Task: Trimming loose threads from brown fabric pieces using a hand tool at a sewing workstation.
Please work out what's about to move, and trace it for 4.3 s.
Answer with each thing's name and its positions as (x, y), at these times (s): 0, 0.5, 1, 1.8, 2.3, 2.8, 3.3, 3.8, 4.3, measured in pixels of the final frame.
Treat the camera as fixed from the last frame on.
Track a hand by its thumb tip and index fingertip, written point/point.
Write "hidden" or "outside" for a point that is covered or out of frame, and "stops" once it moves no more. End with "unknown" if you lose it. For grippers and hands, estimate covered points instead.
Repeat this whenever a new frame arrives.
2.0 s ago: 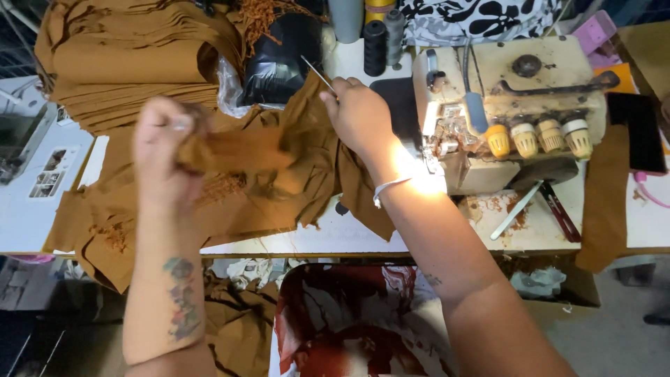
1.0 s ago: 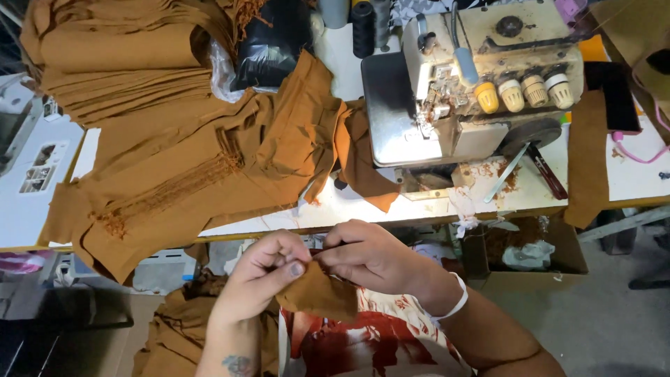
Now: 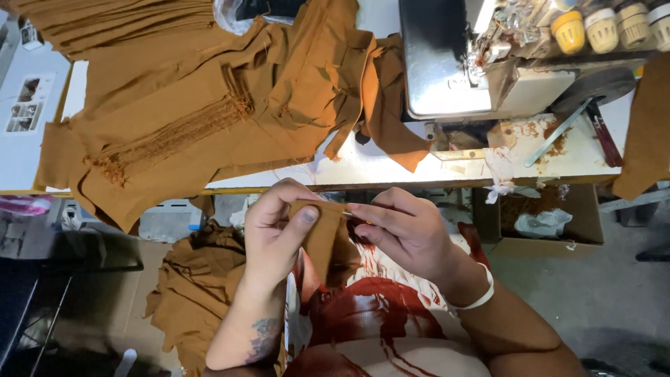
screwdriver with black and orange handle: (350, 214) (363, 220) (366, 218) (398, 210) (403, 188) (393, 213) (382, 219) (380, 226) (377, 230)
brown fabric strip: (322, 236) (338, 234) (345, 228) (348, 219) (354, 228) (329, 220) (322, 247) (311, 270) (323, 254)
left hand: (319, 207)/(317, 200) (337, 204)/(336, 206) (355, 206)/(345, 197) (372, 184)/(364, 178) outside (338, 200)/(334, 195) (328, 201)/(331, 226) (322, 210)/(316, 233) (295, 213)/(311, 233)
right hand: (361, 227)/(352, 210) (369, 225)/(360, 211) (368, 224)/(360, 210) (382, 213)/(380, 205) (391, 187)/(384, 181) (378, 216)/(377, 197) (368, 224)/(368, 206) (368, 228)/(368, 213) (360, 228)/(359, 212)

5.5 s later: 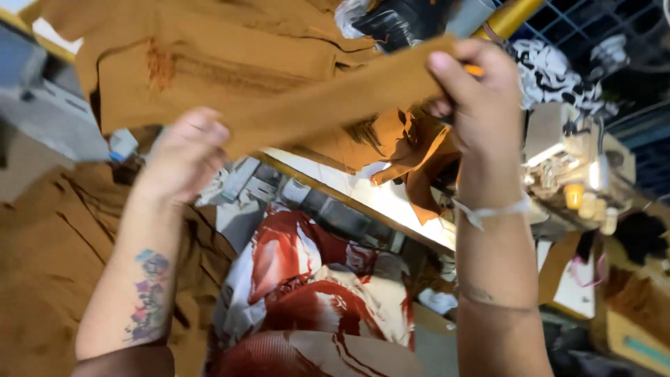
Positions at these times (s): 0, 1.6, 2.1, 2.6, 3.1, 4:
screwdriver with black and orange handle: (473, 70) (327, 49) outside (553, 236) outside hidden
stack of brown fabric strips with frayed edges: (241, 71) hidden (218, 77) (452, 288) outside (667, 351)
left hand: (227, 132)/(223, 123) (187, 37)/(180, 37) (193, 86)/outside (368, 283)/(390, 270) (437, 346)/(453, 325) (608, 310)/(584, 285)
right hand: (431, 58)/(444, 58) (306, 61)/(310, 66) (222, 1)/outside (519, 268)/(530, 253) outside outside

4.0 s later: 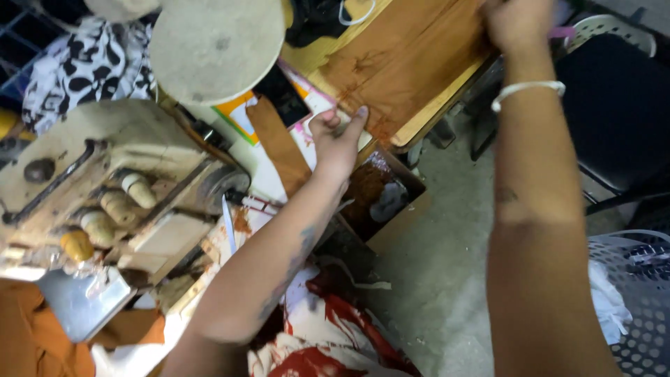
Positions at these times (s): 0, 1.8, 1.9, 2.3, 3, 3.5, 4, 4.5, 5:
stack of brown fabric strips with frayed edges: (424, 68) hidden hidden hidden outside stops
left hand: (361, 112)/(336, 116) outside outside outside outside outside outside outside outside

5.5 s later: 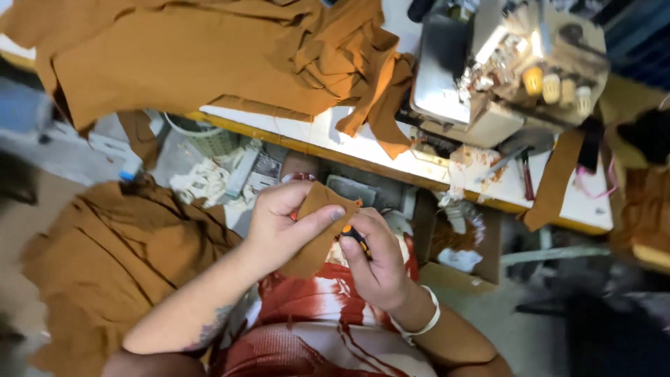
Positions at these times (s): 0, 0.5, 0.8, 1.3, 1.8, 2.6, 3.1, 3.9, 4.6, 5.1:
screwdriver with black and orange handle: (353, 235) (372, 254) (391, 218) (399, 226) (408, 237) (421, 225) (429, 218) (352, 39) (241, 77) (325, 49)
brown fabric strip: (317, 225) (391, 229) (416, 235) (407, 242) (412, 241) (408, 250) (360, 233) (254, 61) (185, 68) (186, 63)
left hand: (339, 211)/(327, 216) (369, 225)/(373, 219) (404, 376)/(389, 374) (367, 211)/(369, 202) (385, 216)/(381, 214) (380, 221)/(380, 231) (333, 202)/(348, 197) (158, 141)/(156, 110) (130, 39)/(117, 18) unknown
right hand: (346, 237)/(339, 221) (364, 254)/(353, 239) (381, 218)/(379, 196) (412, 239)/(402, 223) (417, 248)/(407, 231) (430, 253)/(416, 237) (381, 232)/(392, 192) (315, 23)/(325, 27) (253, 82)/(263, 60) (323, 64)/(330, 59)

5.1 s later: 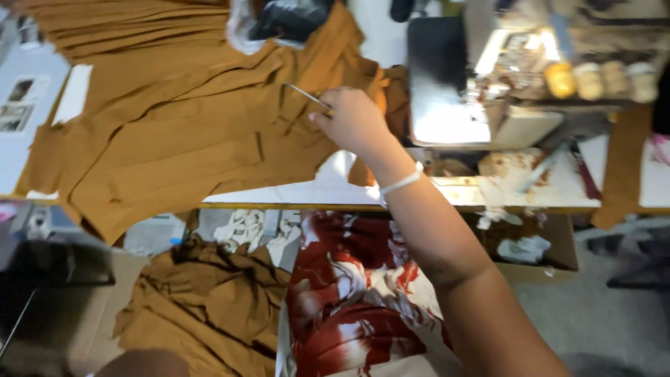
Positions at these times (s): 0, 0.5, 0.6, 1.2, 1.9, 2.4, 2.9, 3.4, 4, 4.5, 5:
screwdriver with black and orange handle: (314, 99) (375, 42) (380, 110) (448, 288) (382, 288) hidden hidden hidden hidden (390, 299) hidden
brown fabric strip: hidden (320, 21) (324, 59) (383, 302) (345, 307) (349, 327) (347, 329) (346, 335) (425, 321) (362, 297) (393, 338)
right hand: (316, 116)/(323, 106) outside (366, 47)/(373, 50) (407, 286)/(407, 250) (382, 294)/(376, 288) (383, 297)/(376, 292) (380, 297)/(376, 292) (369, 301)/(363, 294) (370, 309)/(361, 284) (392, 305)/(380, 296) (418, 315)/(406, 301)

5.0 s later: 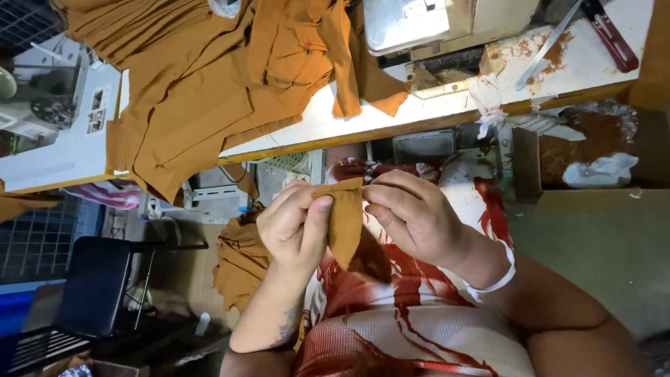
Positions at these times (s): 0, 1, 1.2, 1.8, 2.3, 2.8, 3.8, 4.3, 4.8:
screwdriver with black and orange handle: hidden hidden hidden (412, 195) (228, 72) (252, 68) (267, 99) (378, 182) (431, 202)
brown fabric strip: (349, 225) (354, 232) (352, 238) (356, 204) (288, 148) (236, 145) (235, 126) (206, 138) (206, 138)
left hand: (328, 197)/(333, 198) (340, 204)/(335, 194) (345, 205)/(341, 200) (333, 188)/(332, 185) (303, 216)/(306, 205) (169, 195)/(160, 187) unknown
right hand: (374, 204)/(363, 193) (384, 210)/(366, 197) (385, 208)/(368, 198) (368, 221)/(367, 169) (182, 106)/(201, 106) (239, 89)/(240, 80) (267, 99)/(261, 101) (366, 192)/(370, 194) (419, 209)/(419, 210)

